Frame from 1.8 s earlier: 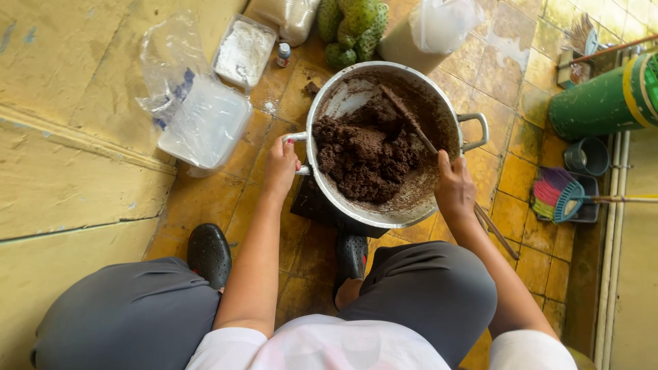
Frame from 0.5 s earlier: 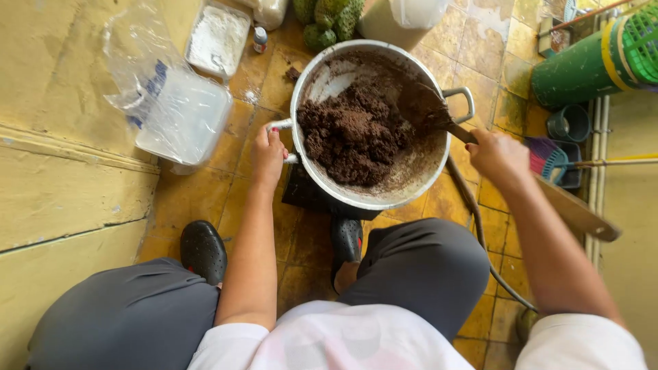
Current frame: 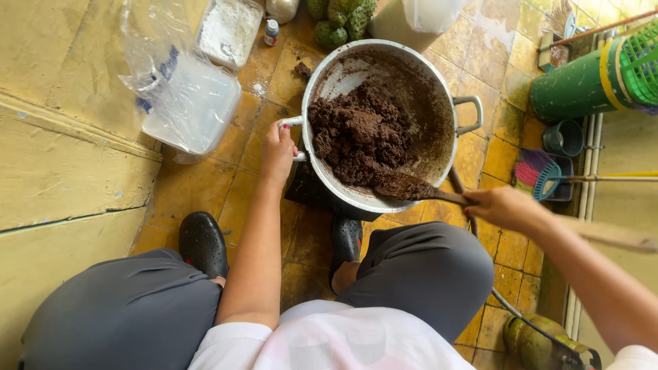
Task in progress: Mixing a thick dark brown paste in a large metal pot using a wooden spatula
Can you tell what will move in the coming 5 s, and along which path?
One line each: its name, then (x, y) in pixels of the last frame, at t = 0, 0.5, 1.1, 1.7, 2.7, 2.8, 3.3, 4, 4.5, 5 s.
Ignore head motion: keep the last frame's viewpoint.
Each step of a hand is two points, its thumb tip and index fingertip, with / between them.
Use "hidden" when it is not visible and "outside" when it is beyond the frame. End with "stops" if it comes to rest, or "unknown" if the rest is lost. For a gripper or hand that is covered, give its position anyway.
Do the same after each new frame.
long wooden spatula: (461, 198) (406, 197) (400, 188) (407, 182) (446, 181) (454, 186) (403, 195) (380, 158) (449, 149) (335, 166)
right hand: (467, 214)/(461, 200) (408, 206)/(409, 197) (412, 203)/(418, 205) (421, 196)/(424, 204) (450, 200)/(445, 204) (469, 196)/(465, 197) (418, 210)/(419, 201) (390, 169)/(392, 170) (456, 154)/(459, 148) (332, 172)/(341, 165)

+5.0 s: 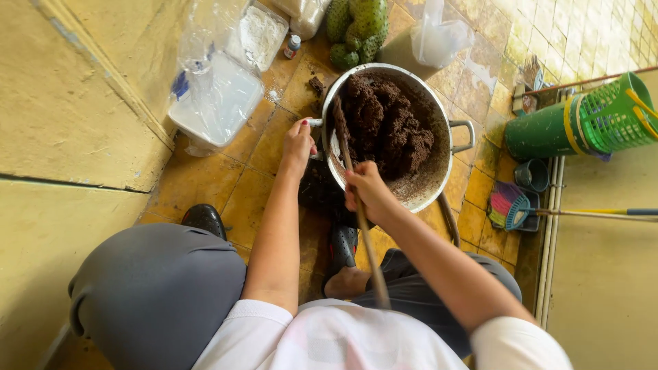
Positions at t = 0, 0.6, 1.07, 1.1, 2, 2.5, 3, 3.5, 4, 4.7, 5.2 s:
long wooden spatula: (350, 170) (394, 186) (433, 170) (438, 167) (456, 103) (455, 119) (448, 57) (415, 71) (473, 142) (453, 178) (436, 173)
left hand: (305, 123)/(313, 121) (302, 126)/(308, 123) (304, 126)/(309, 124) (304, 126)/(309, 123) (304, 125)/(309, 120) (302, 123)/(306, 122) (301, 124)/(305, 122) (301, 122)/(304, 123) (300, 132)/(300, 127) (300, 142)/(303, 129) (299, 141)/(301, 128)
right hand: (347, 174)/(354, 169) (397, 174)/(391, 176) (439, 178)/(437, 175) (443, 178)/(442, 174) (454, 108)/(452, 101) (462, 118)/(458, 122) (450, 51)/(454, 62) (408, 85)/(410, 81) (475, 142)/(474, 142) (447, 178)/(452, 175) (443, 187)/(437, 172)

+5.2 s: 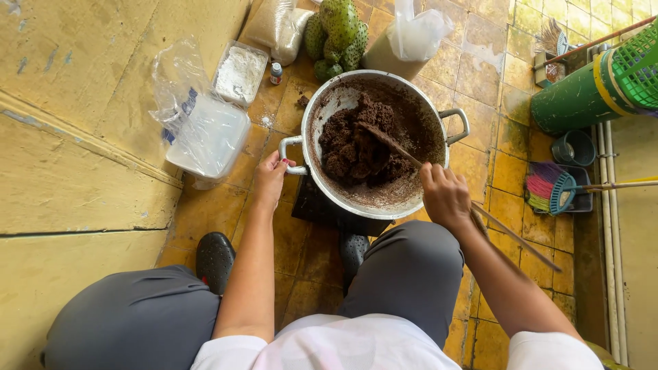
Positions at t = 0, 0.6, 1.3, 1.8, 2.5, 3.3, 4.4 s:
long wooden spatula: (426, 169) (424, 164) (461, 134) (443, 121) (413, 107) (405, 123) (473, 178)
right hand: (435, 181)/(426, 167) (425, 168)/(422, 165) (458, 135)/(459, 132) (450, 128)/(441, 127) (423, 115)/(414, 109) (418, 133)/(400, 124) (480, 186)/(480, 179)

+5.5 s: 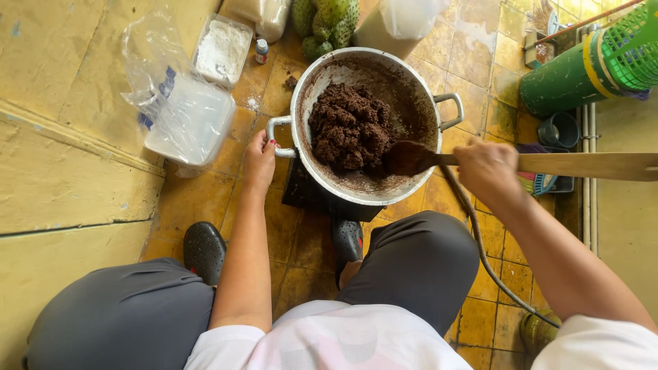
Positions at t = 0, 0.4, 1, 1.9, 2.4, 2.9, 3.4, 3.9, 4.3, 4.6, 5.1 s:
long wooden spatula: (468, 160) (485, 147) (467, 142) (453, 166) (445, 148) (429, 187) (390, 169) (404, 171) (399, 158) (413, 173) (413, 166)
right hand: (464, 170)/(457, 159) (484, 152)/(482, 149) (469, 147)/(475, 146) (456, 170)/(456, 169) (456, 151)/(460, 160) (431, 194)/(427, 191) (398, 174)/(398, 188) (408, 170)/(409, 182) (402, 159)/(405, 175) (422, 174)/(420, 191) (417, 164)/(419, 176)

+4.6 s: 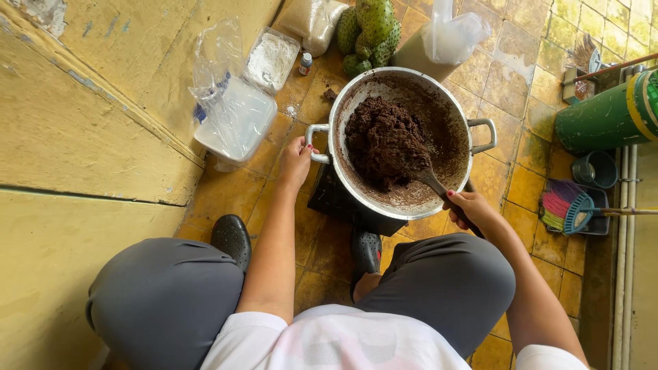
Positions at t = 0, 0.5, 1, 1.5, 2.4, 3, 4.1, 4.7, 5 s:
long wooden spatula: (440, 190) (441, 183) (468, 184) (453, 162) (508, 165) (453, 141) (432, 146) (469, 168) (503, 172)
left hand: (310, 147)/(314, 141) (308, 148)/(312, 141) (305, 147)/(309, 141) (307, 148)/(311, 142) (312, 145)/(312, 147) (308, 147)/(306, 140) (311, 146)/(303, 136) (306, 147)/(301, 138) (308, 147)/(307, 152)
right hand: (449, 192)/(445, 209) (445, 182)/(445, 194) (465, 189)/(476, 194) (446, 163)/(455, 171) (508, 169)/(516, 169) (456, 149)/(450, 138) (441, 157)/(421, 150) (479, 175)/(451, 161) (514, 177)/(496, 164)

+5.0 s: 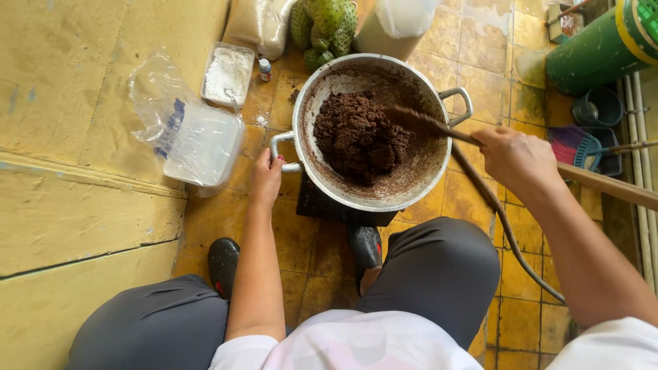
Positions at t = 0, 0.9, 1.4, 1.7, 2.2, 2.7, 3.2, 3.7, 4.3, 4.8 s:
long wooden spatula: (479, 144) (453, 172) (469, 178) (443, 175) (447, 163) (490, 156) (479, 146) (473, 110) (415, 125) (412, 121)
left hand: (279, 158)/(279, 163) (278, 157)/(277, 149) (277, 158)/(281, 157) (280, 157)/(281, 152) (282, 156)/(279, 149) (281, 157)/(276, 149) (282, 156)/(270, 148) (281, 156)/(273, 148) stops
right hand: (491, 148)/(472, 137) (447, 173)/(438, 164) (469, 177)/(459, 174) (438, 177)/(422, 174) (449, 163)/(427, 154) (493, 161)/(473, 164) (472, 147)/(457, 152) (459, 110)/(461, 109) (410, 128)/(399, 119) (418, 126)/(396, 125)

